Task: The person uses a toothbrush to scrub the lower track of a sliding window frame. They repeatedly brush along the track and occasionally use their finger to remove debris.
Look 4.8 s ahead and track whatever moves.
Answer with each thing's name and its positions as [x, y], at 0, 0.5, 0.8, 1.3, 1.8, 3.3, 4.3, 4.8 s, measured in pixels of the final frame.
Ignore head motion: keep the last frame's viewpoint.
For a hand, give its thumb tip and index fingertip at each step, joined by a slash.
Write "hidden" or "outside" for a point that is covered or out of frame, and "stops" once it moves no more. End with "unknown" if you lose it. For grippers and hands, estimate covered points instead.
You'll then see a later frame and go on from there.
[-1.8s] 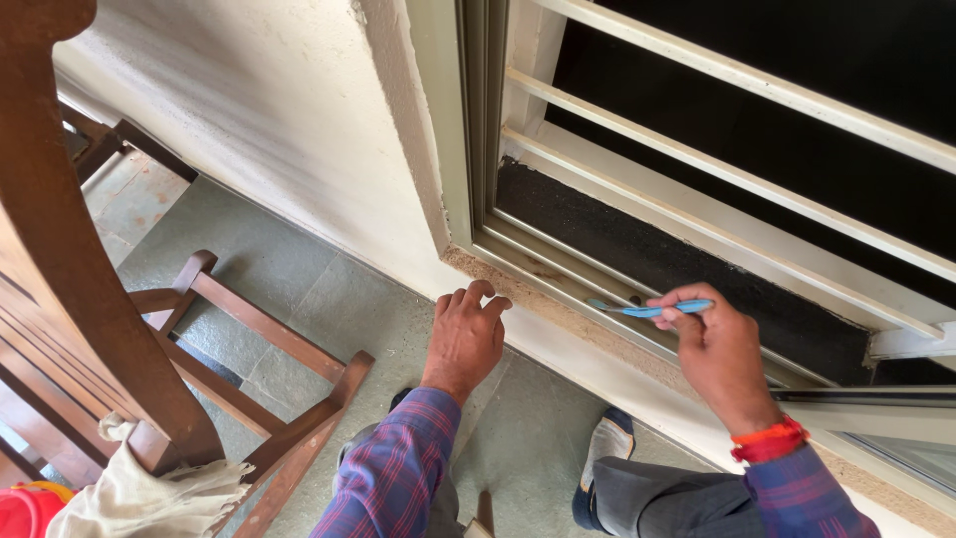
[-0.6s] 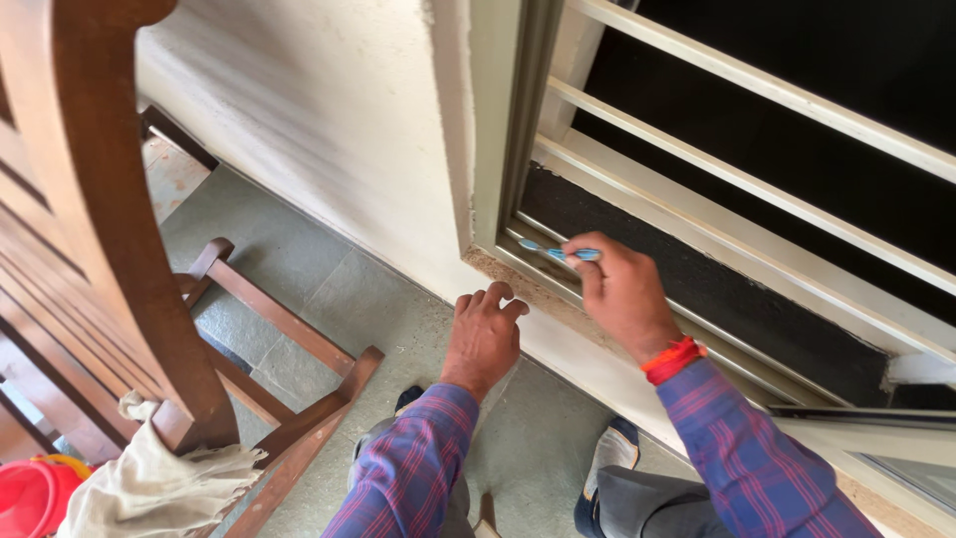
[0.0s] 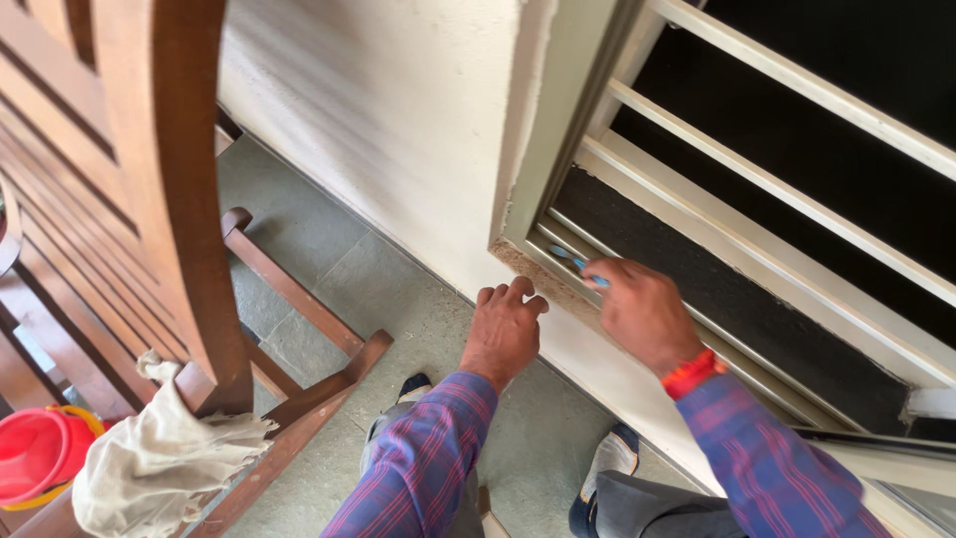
blue toothbrush: [580, 265] [651, 315] [651, 331] [621, 298] [616, 296] [645, 304] [627, 306] [616, 301]
left hand: [530, 322]/[544, 310] [531, 318]/[549, 306] [535, 317]/[553, 293] [536, 320]/[553, 297] [537, 322]/[554, 296] [536, 303]/[549, 256] stops
right hand: [609, 286]/[592, 272] [673, 337]/[662, 323] [675, 363]/[659, 343] [649, 331]/[631, 309] [647, 323]/[629, 305] [666, 314]/[657, 303] [644, 315]/[639, 306] [641, 324]/[630, 307]

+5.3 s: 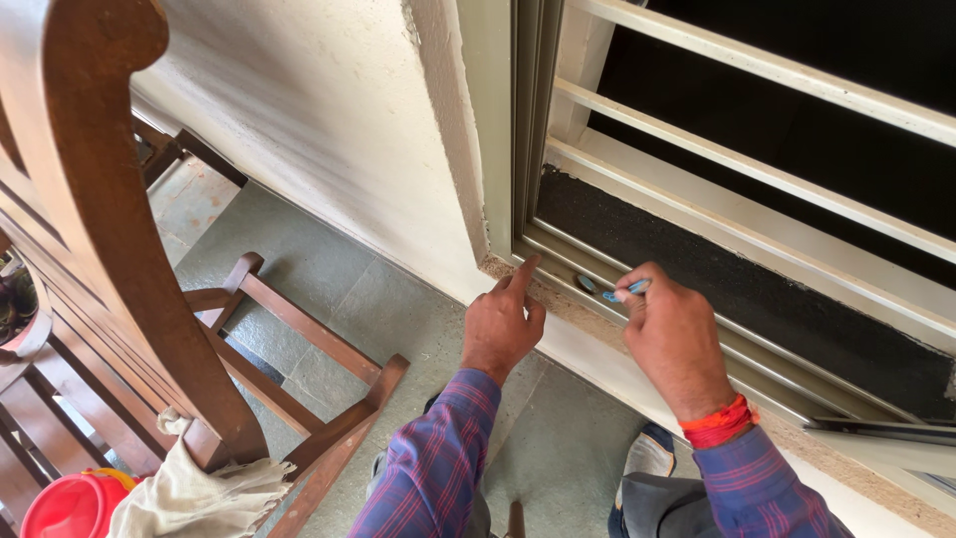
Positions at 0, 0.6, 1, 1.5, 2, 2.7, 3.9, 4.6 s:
blue toothbrush: [611, 294] [584, 314] [586, 316] [617, 281] [574, 263] [550, 255] [563, 264] [617, 275]
left hand: [529, 301]/[532, 251] [501, 327]/[523, 313] [521, 334]/[529, 311] [509, 306]/[532, 276] stops
right hand: [627, 295]/[625, 287] [600, 298]/[594, 298] [600, 304]/[593, 301] [643, 284]/[633, 278] [591, 277]/[586, 268] [571, 277]/[558, 267] [575, 266]/[567, 259] [634, 266]/[624, 269]

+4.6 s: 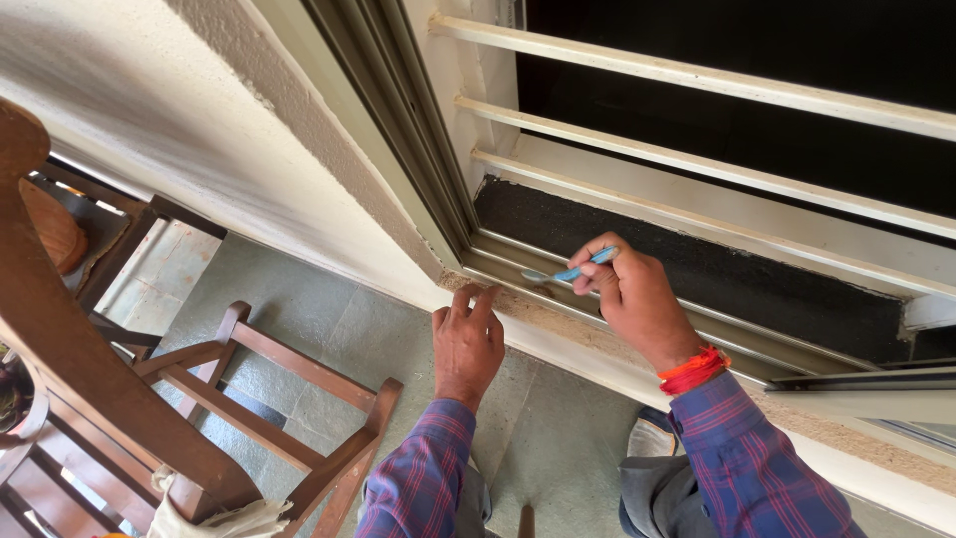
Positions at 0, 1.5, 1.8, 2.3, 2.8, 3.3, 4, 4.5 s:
blue toothbrush: [571, 273] [589, 293] [586, 290] [580, 290] [601, 315] [569, 307] [565, 284] [556, 288]
left hand: [484, 317]/[496, 287] [496, 322]/[498, 267] [498, 323]/[503, 267] [495, 318]/[494, 263] [505, 316]/[506, 262] [497, 322]/[496, 265] stops
right hand: [585, 262]/[576, 266] [614, 285]/[595, 285] [617, 286]/[596, 281] [602, 283]/[591, 282] [633, 340]/[612, 326] [602, 330]/[582, 319] [590, 285]/[576, 283] [590, 300]/[567, 292]

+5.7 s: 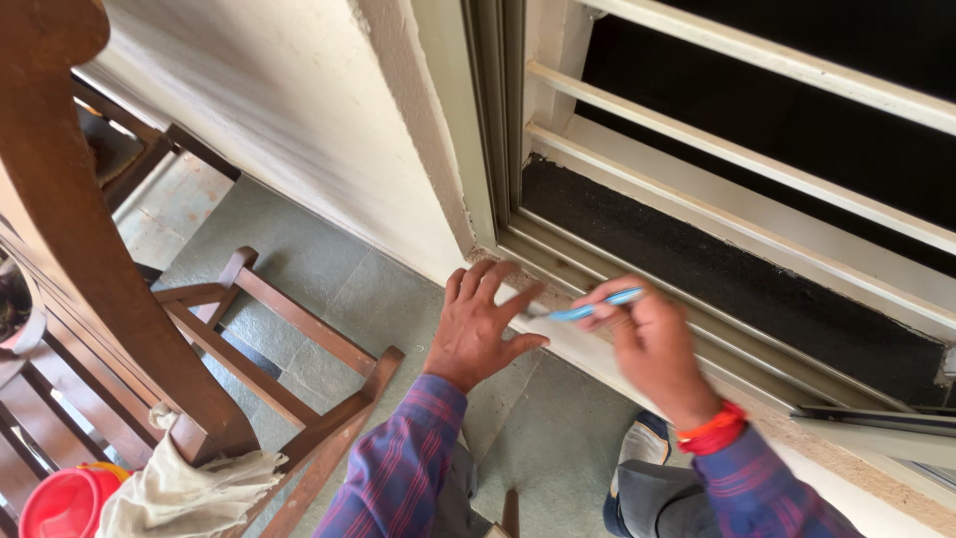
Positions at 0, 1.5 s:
blue toothbrush: [586, 309] [684, 340]
left hand: [538, 340]/[536, 289] [508, 295]/[532, 259]
right hand: [602, 304]/[592, 300] [706, 360]/[694, 348]

